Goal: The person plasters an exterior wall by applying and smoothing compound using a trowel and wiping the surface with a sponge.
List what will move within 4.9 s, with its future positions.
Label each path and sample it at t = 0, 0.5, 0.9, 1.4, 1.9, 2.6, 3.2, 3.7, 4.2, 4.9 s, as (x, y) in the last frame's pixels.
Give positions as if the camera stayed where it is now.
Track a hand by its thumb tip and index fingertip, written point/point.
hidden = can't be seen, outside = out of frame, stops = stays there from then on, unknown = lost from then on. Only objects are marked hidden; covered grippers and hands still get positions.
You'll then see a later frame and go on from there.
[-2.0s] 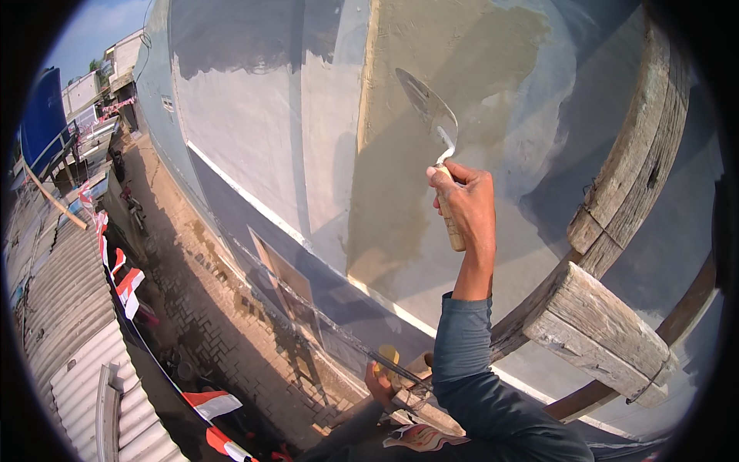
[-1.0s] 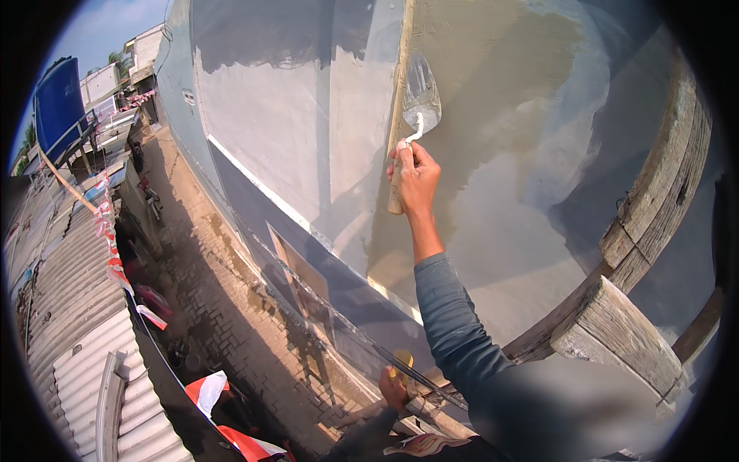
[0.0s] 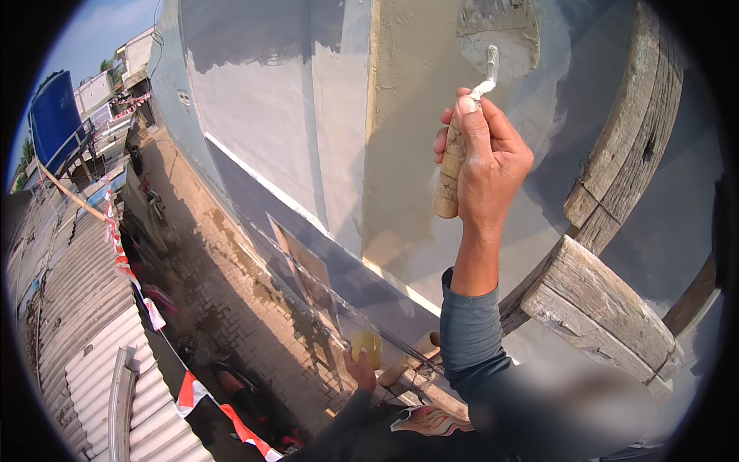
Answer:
steel trowel with wooden handle: (487, 81) (664, 220) (689, 265) (681, 293) (679, 279) (678, 282) (675, 284) (684, 301) stops
yellow sponge: (366, 349) (247, 173) outside (502, 11) (464, 81) (426, 163) (409, 170) (383, 173) (473, 130) (459, 139)
left hand: (361, 350)/(356, 347) (246, 177)/(230, 177) (497, 6)/outside (512, 45)/(528, 16) (487, 98)/(475, 67) (456, 158)/(440, 146) (431, 160)/(413, 152) (402, 176)/(388, 166) (499, 153)/(491, 123) (473, 156)/(454, 133)
right hand: (467, 100)/(455, 94) (631, 288)/(624, 241) (658, 315)/(650, 272) (646, 349)/(650, 298) (651, 334)/(642, 287) (657, 334)/(653, 291) (665, 322)/(658, 277) (662, 335)/(677, 297) (676, 337)/(679, 283) (676, 328)/(673, 283)

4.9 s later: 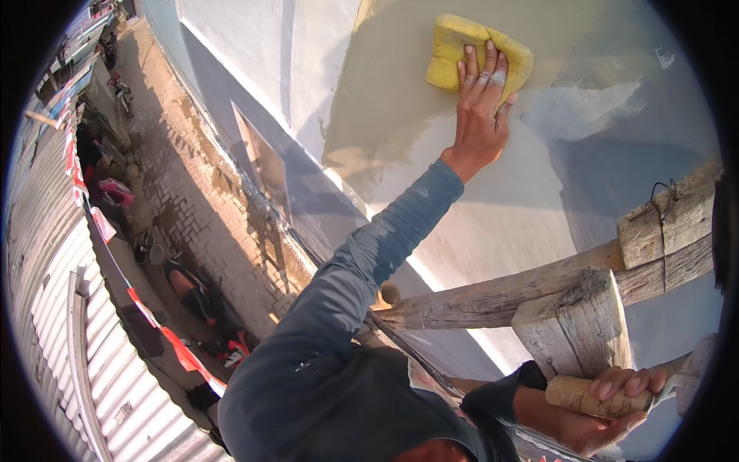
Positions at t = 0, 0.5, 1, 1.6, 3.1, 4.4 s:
steel trowel with wooden handle: (654, 395) (644, 402) (629, 408) (607, 408) hidden hidden
yellow sponge: (478, 58) (335, 154) (333, 119) (307, 146) (329, 183) (337, 186)
left hand: (491, 84)/(474, 49) (341, 152)/(336, 155) (341, 111)/(337, 112) (314, 151)/(305, 151) (317, 170)/(314, 173) (324, 172)/(323, 177)
right hand: (638, 417)/(658, 364) (615, 413)/(646, 400) (628, 409)/(632, 390) (646, 431)/(676, 385) (626, 418)/(641, 399) (622, 393)/(629, 379)

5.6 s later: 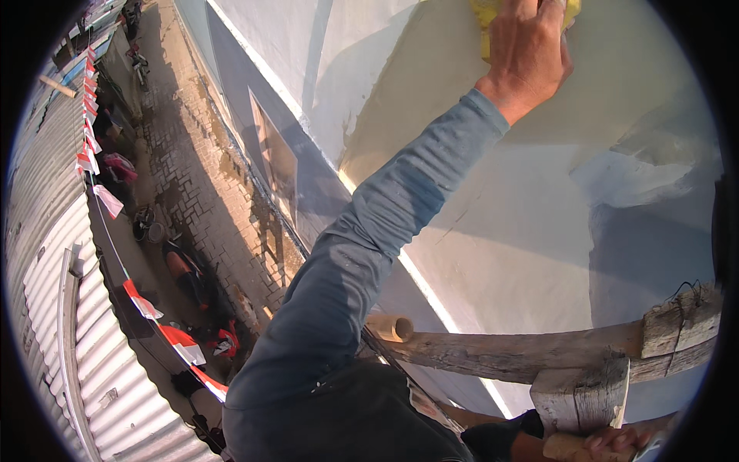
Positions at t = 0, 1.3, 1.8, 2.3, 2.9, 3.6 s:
steel trowel with wooden handle: (600, 450) (644, 428) (645, 432) (642, 416) (642, 424) (646, 409)
yellow sponge: (522, 17) outside hidden hidden outside (672, 103)
left hand: (558, 26)/outside outside unknown
right hand: (601, 460)/(605, 448) (611, 456)/(601, 432) outside/(620, 417) (606, 452)/(614, 410) (602, 444)/(617, 413) (605, 438)/(620, 394)

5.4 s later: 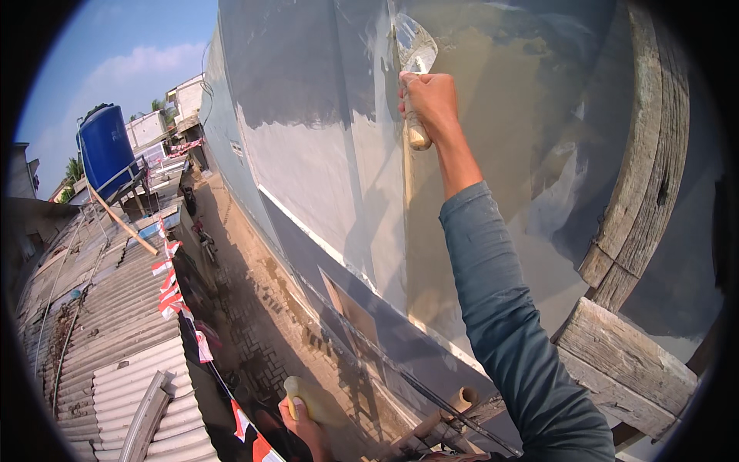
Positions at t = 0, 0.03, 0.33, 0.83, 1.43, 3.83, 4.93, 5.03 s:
steel trowel with wooden handle: (415, 72) (414, 71) (412, 72) (411, 76) (421, 96) (443, 105) (437, 121) (442, 124)
yellow sponge: (314, 402) (316, 401) (331, 397) (330, 395) (297, 419) (289, 402) (292, 407) (295, 405)
left hand: (295, 399)/(296, 396) (298, 398)/(299, 395) (312, 392)/(312, 392) (314, 390)/(314, 389) (280, 411)/(283, 408) (269, 398)/(271, 394) (270, 404)/(272, 402) (275, 400)/(277, 399)
right hand: (402, 75)/(403, 93) (400, 74)/(401, 92) (401, 77)/(400, 96) (398, 79)/(395, 92) (406, 108)/(407, 127) (437, 108)/(431, 117) (423, 131)/(421, 146) (433, 133)/(431, 148)

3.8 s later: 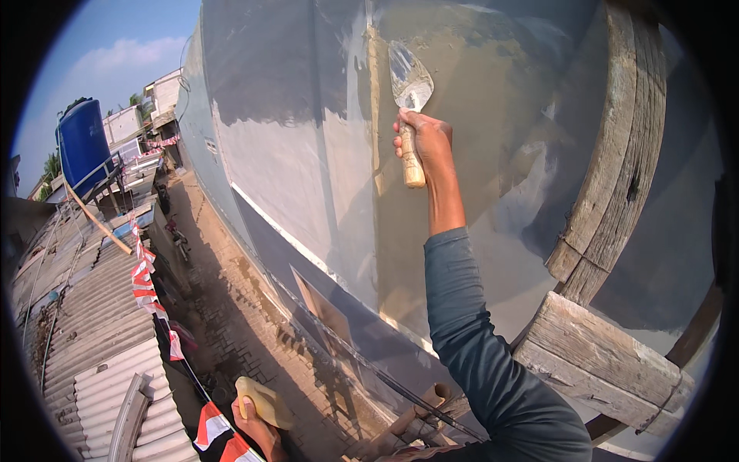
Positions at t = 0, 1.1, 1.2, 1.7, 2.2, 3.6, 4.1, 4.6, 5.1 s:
steel trowel with wooden handle: (411, 104) (405, 119) (410, 122) (412, 124) (439, 121) (430, 108) (467, 100) (470, 97) (439, 130)
yellow sponge: (264, 402) (267, 407) (271, 405) (267, 417) (274, 435) (281, 402) (276, 416) (287, 419) (291, 406)
left hand: (244, 398)/(246, 394) (246, 404)/(248, 402) (250, 400)/(253, 399) (247, 414)/(248, 412) (255, 428)/(256, 426) (261, 399)/(262, 399) (260, 411)/(265, 413) (267, 414)/(270, 414) (273, 403)/(276, 403)
right hand: (405, 106)/(399, 116) (391, 129)/(389, 144) (401, 131)/(398, 146) (409, 129)/(403, 139) (426, 128)/(421, 147) (414, 117)/(411, 131) (443, 105)/(437, 115) (439, 104)/(432, 118) (427, 140)/(426, 157)

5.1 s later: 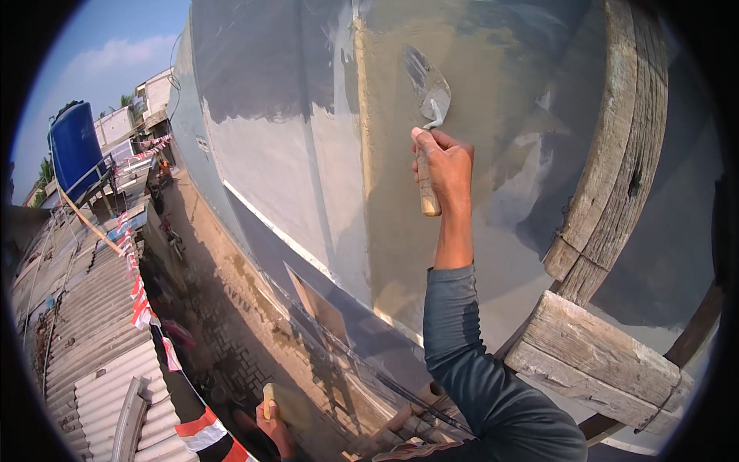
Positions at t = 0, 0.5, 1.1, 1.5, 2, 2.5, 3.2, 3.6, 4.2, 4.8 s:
steel trowel with wooden handle: (432, 121) (435, 148) (437, 171) (461, 157) (473, 155) (418, 180) (417, 193) (474, 150) (403, 119) (430, 84)
yellow sponge: (288, 405) (287, 401) (291, 414) (286, 421) (291, 394) (292, 395) (307, 367) (290, 383) (282, 383) (271, 385)
left hand: (270, 402)/(272, 402) (272, 396)/(274, 397) (275, 408)/(276, 408) (271, 411)/(274, 411) (277, 389)/(277, 387) (272, 391)/(274, 388) (291, 364)/(289, 360) (271, 380)/(270, 376) (263, 379)/(262, 376) (250, 382)/(247, 379)
right hand: (419, 132)/(418, 150) (417, 164)/(421, 178) (428, 183)/(423, 192) (458, 168)/(448, 180) (457, 165)/(452, 176) (405, 193)/(402, 204) (408, 206)/(414, 220) (463, 159)/(459, 174) (382, 130)/(380, 146) (415, 87)/(408, 106)

